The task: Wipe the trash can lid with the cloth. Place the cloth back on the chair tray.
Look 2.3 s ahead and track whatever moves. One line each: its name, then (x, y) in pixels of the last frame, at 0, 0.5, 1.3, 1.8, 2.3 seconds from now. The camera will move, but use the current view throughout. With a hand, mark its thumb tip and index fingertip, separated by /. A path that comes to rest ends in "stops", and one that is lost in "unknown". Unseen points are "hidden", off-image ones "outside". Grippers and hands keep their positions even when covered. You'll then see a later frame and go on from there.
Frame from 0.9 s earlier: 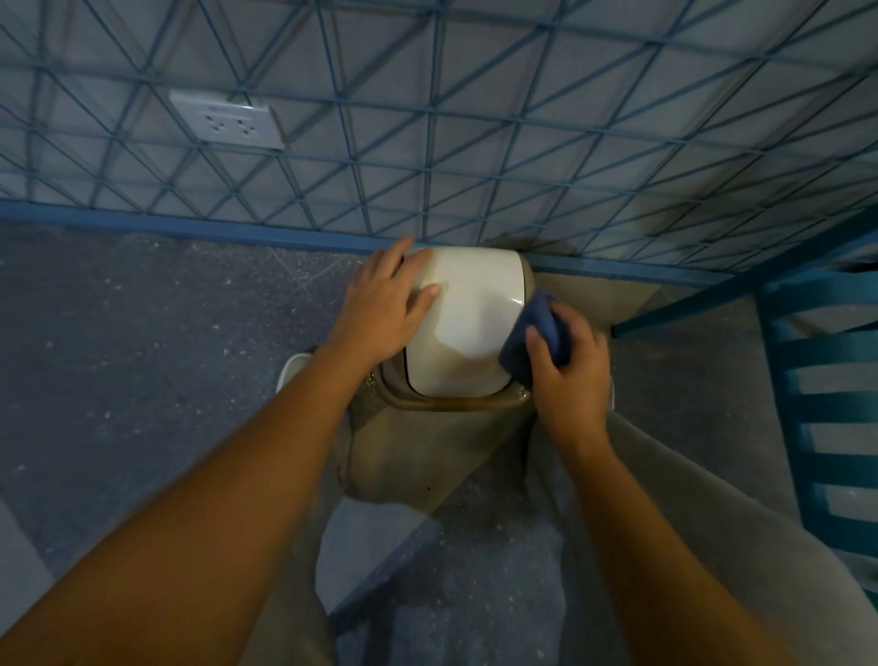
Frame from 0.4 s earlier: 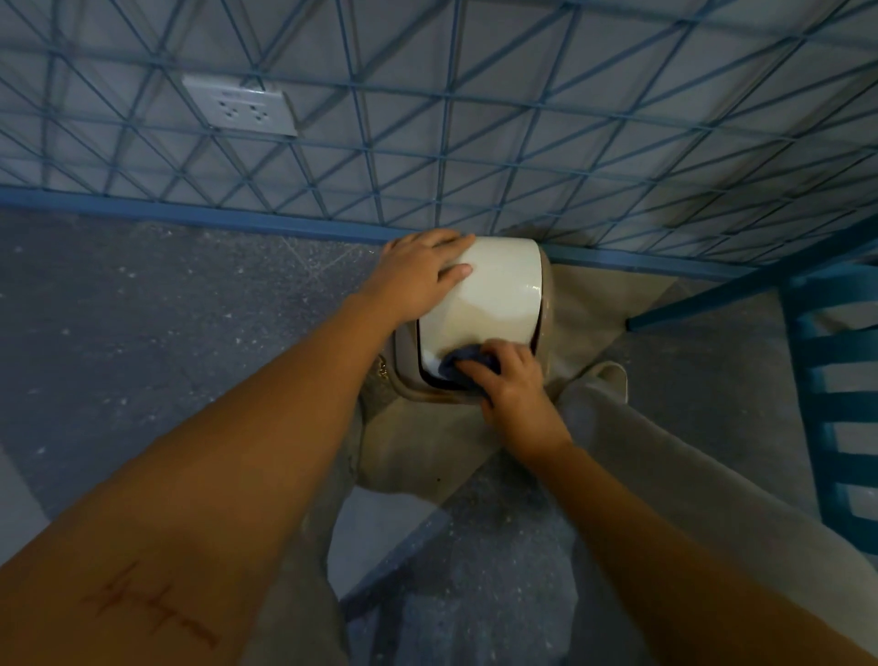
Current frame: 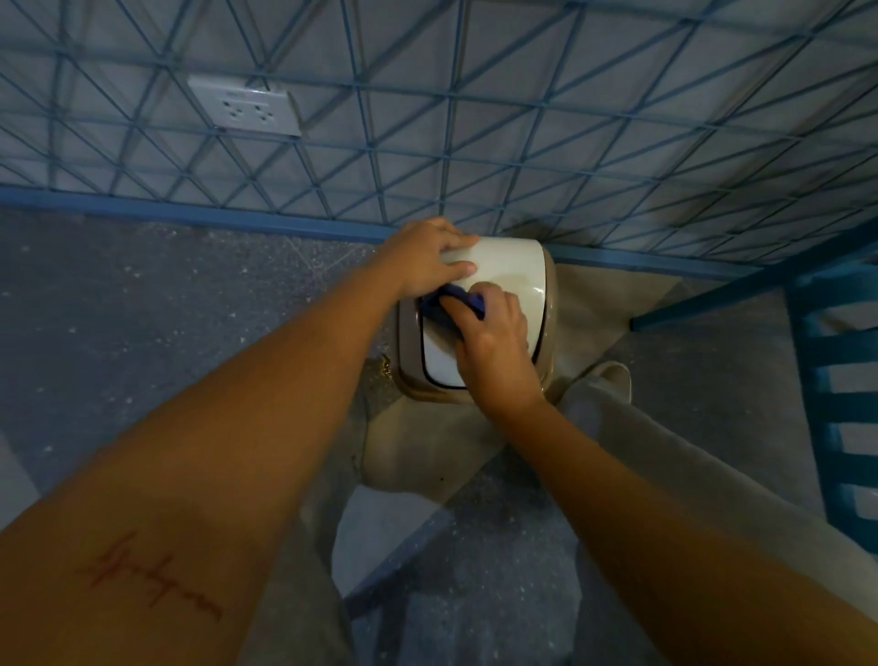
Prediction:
blue cloth: (451, 305) (440, 372) (756, 399) outside outside
left hand: (477, 265)/(475, 231) (476, 263)/(474, 228) (767, 349)/(735, 365) outside outside
right hand: (460, 335)/(453, 297) (449, 411)/(442, 373) (777, 355)/(762, 344) outside outside

